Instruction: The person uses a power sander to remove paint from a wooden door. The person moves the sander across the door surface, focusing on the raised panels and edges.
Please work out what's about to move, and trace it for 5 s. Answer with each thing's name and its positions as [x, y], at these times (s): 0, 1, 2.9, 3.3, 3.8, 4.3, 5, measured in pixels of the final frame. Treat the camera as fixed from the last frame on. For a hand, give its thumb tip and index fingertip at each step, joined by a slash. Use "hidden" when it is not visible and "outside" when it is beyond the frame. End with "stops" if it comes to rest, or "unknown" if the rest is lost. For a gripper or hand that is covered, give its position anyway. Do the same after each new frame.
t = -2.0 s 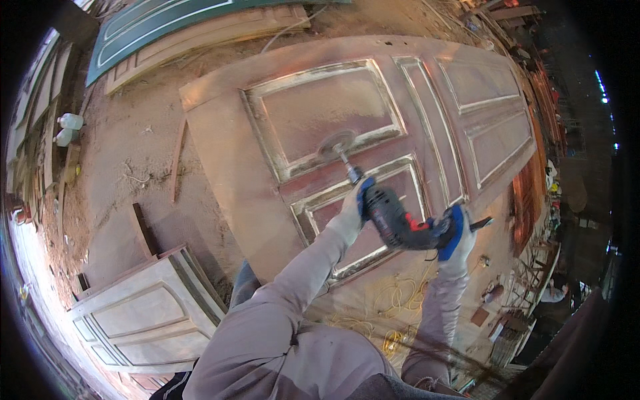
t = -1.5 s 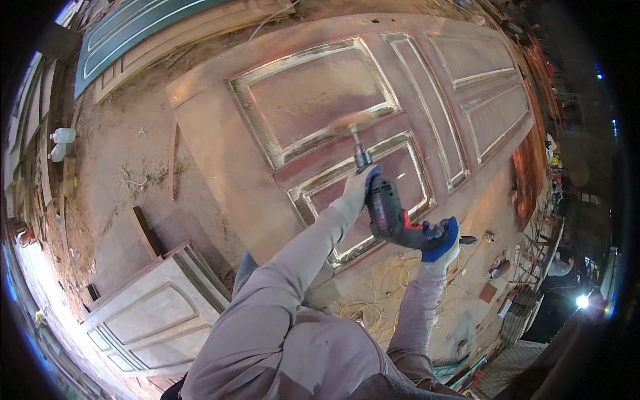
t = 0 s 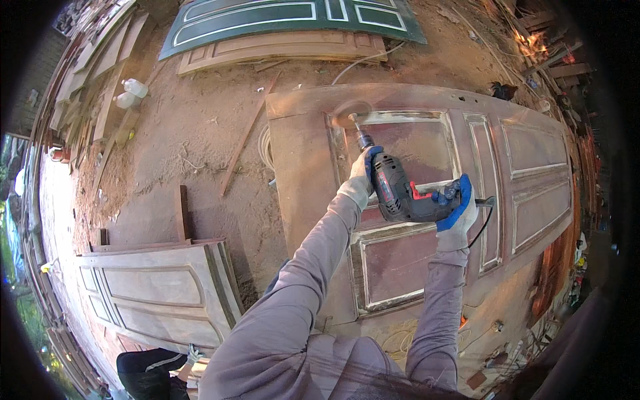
gray and red corded drill with sanding wheel: [391, 184] [405, 180] [403, 185] [443, 176] [464, 167] [442, 175] [456, 173]
left hand: [373, 147]/[376, 152] [385, 144]/[390, 147] [391, 149]/[396, 155] [431, 143]/[433, 149] [452, 137]/[452, 143] [430, 143]/[431, 148] [443, 140]/[444, 147]
right hand: [468, 177]/[460, 189] [457, 165]/[452, 175] [477, 184]/[470, 193] [505, 182]/[498, 189] [521, 171]/[515, 178] [507, 180]/[500, 186] [515, 177]/[509, 184]

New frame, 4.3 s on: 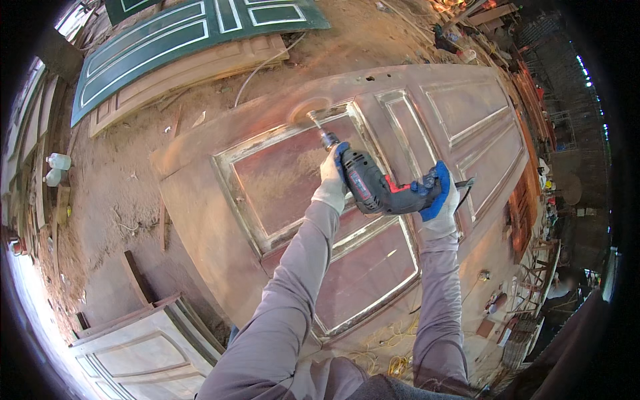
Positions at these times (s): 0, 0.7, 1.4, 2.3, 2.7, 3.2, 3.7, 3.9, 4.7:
gray and red corded drill with sanding wheel: [362, 179] [378, 171] [374, 178] [389, 169] [373, 174] [343, 188] [361, 180] [356, 182] [336, 191]
left hand: [341, 144]/[344, 148] [356, 136]/[359, 143] [350, 143]/[353, 146] [369, 132]/[372, 137] [350, 137]/[355, 144] [321, 149]/[325, 152] [339, 143]/[344, 145] [335, 144]/[340, 148] [314, 154]/[320, 154]
right hand: [445, 164]/[437, 174] [454, 158]/[448, 168] [452, 162]/[445, 173] [463, 158]/[457, 167] [450, 158]/[443, 168] [425, 167]/[418, 181] [439, 164]/[432, 176] [435, 165]/[429, 178] [417, 173]/[410, 189]

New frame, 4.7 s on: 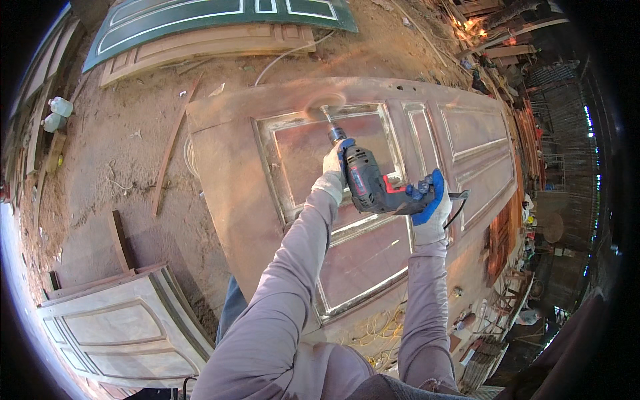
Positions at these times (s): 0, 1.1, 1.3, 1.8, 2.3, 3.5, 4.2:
gray and red corded drill with sanding wheel: [364, 177] [363, 180] [368, 178] [358, 181] [341, 186] [306, 203] [361, 182]
left hand: [345, 142]/[349, 144] [346, 145]/[350, 146] [352, 142]/[356, 143] [344, 145]/[346, 147] [325, 149]/[328, 150] [293, 164]/[296, 165] [346, 146]/[348, 151]
right hand: [439, 172]/[432, 183] [439, 178]/[431, 188] [441, 178]/[434, 187] [433, 180]/[425, 191] [419, 185]/[412, 196] [385, 213]/[375, 223] [432, 191]/[424, 198]

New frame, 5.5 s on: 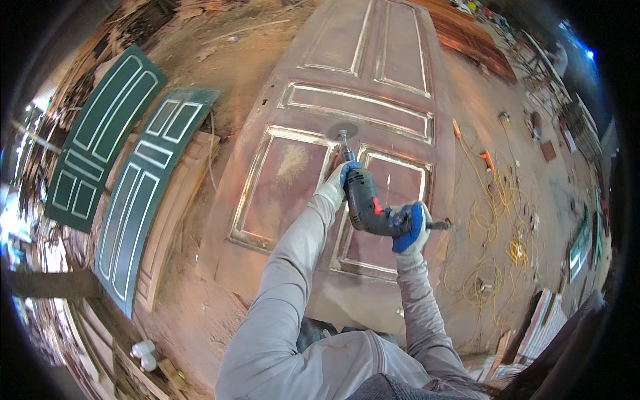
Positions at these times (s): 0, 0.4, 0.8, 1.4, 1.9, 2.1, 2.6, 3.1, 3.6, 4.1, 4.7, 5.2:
gray and red corded drill with sanding wheel: [361, 196] [295, 182] [306, 187] [299, 182] [315, 188] [310, 186] [284, 178] [300, 184] [305, 186] [282, 179] [286, 180] [292, 179]
left hand: [356, 164]/[358, 169] [306, 156]/[308, 161] [321, 161]/[320, 167] [310, 158]/[310, 163] [330, 165]/[330, 170] [323, 164]/[324, 170] [294, 156]/[296, 162] [316, 161]/[317, 166] [320, 163]/[322, 169] [295, 157]/[298, 164] [301, 157]/[303, 163] [307, 158]/[309, 163]
right hand: [418, 205]/[407, 212] [334, 183]/[323, 189] [350, 197]/[335, 201] [346, 194]/[332, 197] [359, 205]/[346, 207] [353, 203]/[340, 206] [320, 195]/[309, 195] [335, 204]/[323, 205] [338, 206]/[323, 207] [312, 195]/[301, 196] [319, 193]/[311, 191] [327, 192]/[315, 195]

